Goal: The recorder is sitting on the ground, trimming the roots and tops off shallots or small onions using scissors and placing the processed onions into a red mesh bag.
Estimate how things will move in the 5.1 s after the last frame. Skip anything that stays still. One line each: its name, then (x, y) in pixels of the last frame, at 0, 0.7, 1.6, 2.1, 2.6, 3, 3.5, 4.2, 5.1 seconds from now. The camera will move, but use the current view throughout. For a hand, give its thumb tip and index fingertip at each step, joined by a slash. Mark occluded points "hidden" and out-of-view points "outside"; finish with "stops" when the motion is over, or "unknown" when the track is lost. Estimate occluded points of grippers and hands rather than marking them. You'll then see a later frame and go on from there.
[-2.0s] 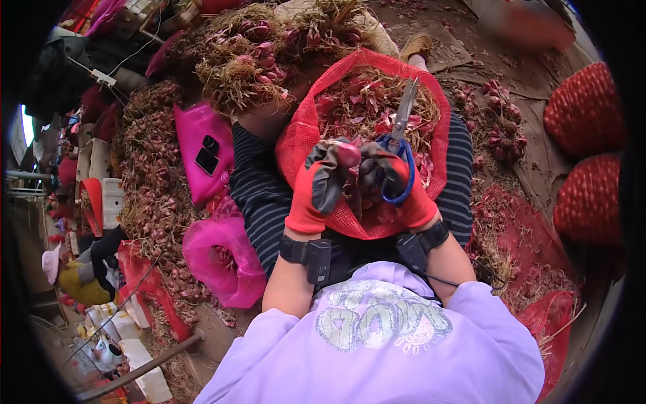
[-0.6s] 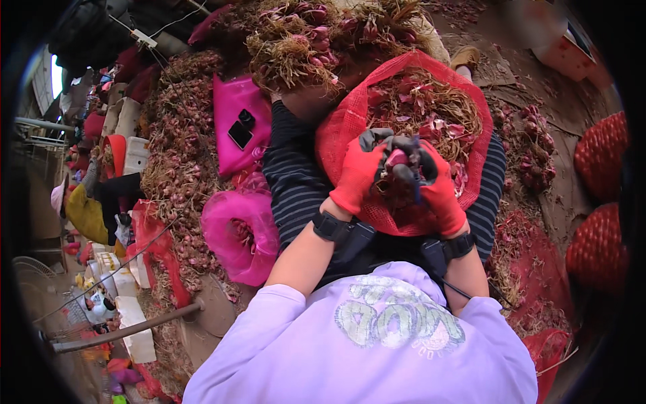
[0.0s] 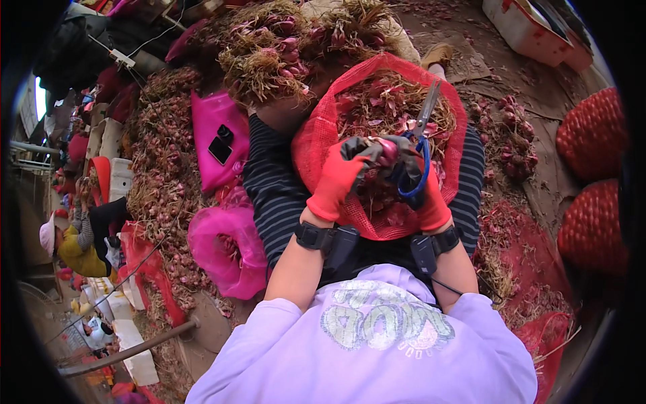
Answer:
blue-handled scissors: (418, 136) (392, 147) (387, 155) (385, 184) (417, 157) (364, 183) (399, 160) (443, 147) (423, 149)
purple shallot: (386, 150) (325, 170) (362, 169) (361, 183) (327, 177) (338, 173) (337, 172) hidden hidden
left hand: (370, 150)/(376, 151) (301, 170)/(314, 159) (358, 167)/(366, 161) (357, 182)/(367, 175) (309, 170)/(328, 156) (327, 174)/(338, 159) (326, 178)/(328, 161) (187, 230)/(188, 220) (341, 121)/(343, 124)
right hand: (400, 157)/(389, 141) (368, 175)/(359, 147) (375, 170)/(366, 163) (362, 196)/(366, 183) (397, 164)/(396, 154) (346, 192)/(350, 178) (381, 173)/(376, 170) (423, 146)/(411, 146) (405, 147)/(406, 134)

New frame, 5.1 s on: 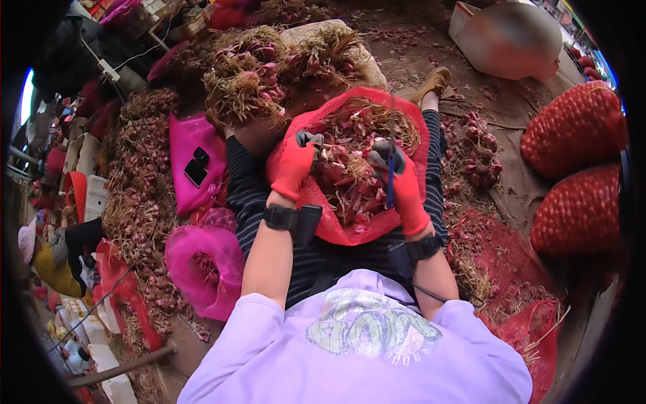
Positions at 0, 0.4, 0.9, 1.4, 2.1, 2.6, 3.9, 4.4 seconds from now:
blue-handled scissors: (392, 162) (375, 126) (376, 128) (377, 139) (381, 134) (376, 156) (368, 176) (375, 141)
purple shallot: hidden hidden hidden (338, 148) (335, 156) (323, 146) (336, 159) (356, 164)
left hand: (317, 141)/(318, 143) (333, 153)/(329, 142) (337, 151)/(339, 145) (327, 158)/(328, 155) (330, 156)/(333, 142) (305, 145)/(310, 141) (328, 155)/(330, 143) (342, 176)/(349, 152)
right hand: (375, 160)/(376, 149) (363, 144)/(362, 135) (364, 148)/(361, 136) (365, 150)/(367, 147) (353, 152)/(352, 143) (361, 171)/(372, 161) (368, 185)/(376, 184) (366, 160)/(356, 155)

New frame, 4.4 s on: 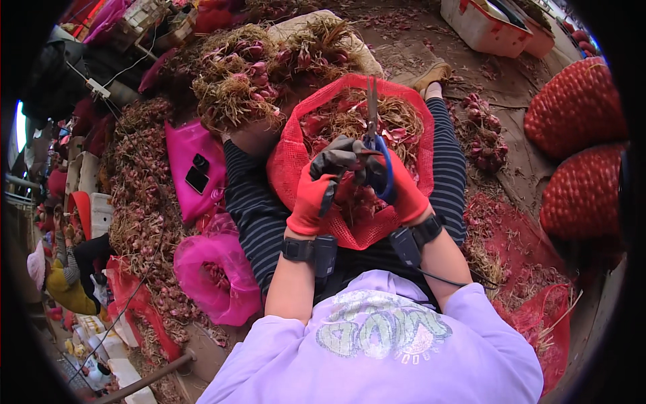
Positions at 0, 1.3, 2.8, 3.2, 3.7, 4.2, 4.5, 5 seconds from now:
blue-handled scissors: (372, 135) (387, 152) (376, 151) (401, 135) (389, 143) (387, 145) (382, 138) (384, 139)
purple shallot: (355, 162) (351, 170) (354, 168) (360, 175) (373, 161) (371, 164) (363, 159) (355, 149)
left hand: (342, 176)/(346, 150) (341, 174)/(347, 172) (352, 169)/(358, 161) (345, 173)/(355, 168) (364, 175)/(358, 159) (360, 180)/(361, 174) (351, 169)/(351, 164) (336, 163)/(341, 162)
right hand: (365, 157)/(354, 152) (364, 169)/(363, 167) (363, 168)/(360, 166) (388, 147)/(373, 147) (372, 173)/(368, 159) (369, 166)/(367, 165) (374, 169)/(372, 155) (370, 174)/(365, 152)

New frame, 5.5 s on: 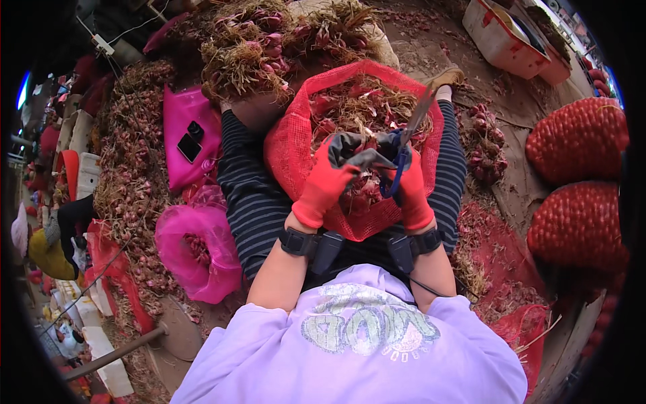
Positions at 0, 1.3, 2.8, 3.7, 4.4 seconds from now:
blue-handled scissors: (404, 144) (408, 139) (426, 138) (393, 154) (387, 168)
purple shallot: (369, 149) (387, 149) (390, 139) (342, 143) (342, 152)
left hand: (355, 155)/(359, 142) (366, 164)/(374, 146) (345, 144)/(340, 127) (343, 150)/(345, 129) (345, 166)/(353, 145)
right hand: (373, 158)/(374, 142) (376, 164)/(372, 148) (400, 142)/(392, 129) (367, 170)/(365, 153) (388, 185)/(398, 167)

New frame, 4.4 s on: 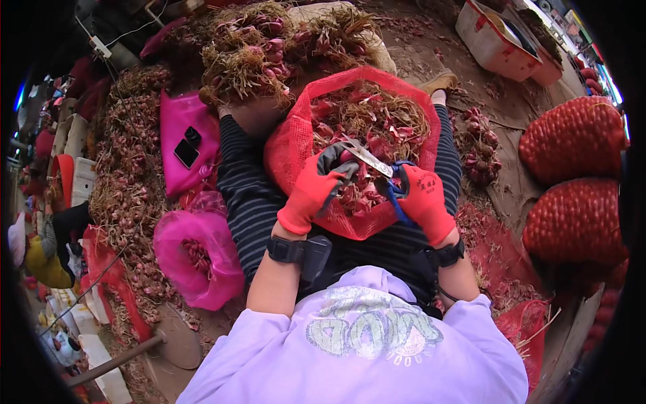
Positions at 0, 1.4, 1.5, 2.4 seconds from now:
blue-handled scissors: (388, 172) (380, 136) (390, 138) (367, 163)
purple shallot: (345, 156) (345, 153) (354, 156) (303, 138)
left hand: (348, 169)/(356, 149) (342, 151)/(344, 139) (349, 155)/(350, 143) (290, 133)/(314, 132)
right hand: (388, 188)/(398, 171) (369, 158)/(359, 156) (371, 156)/(362, 154) (367, 175)/(378, 164)

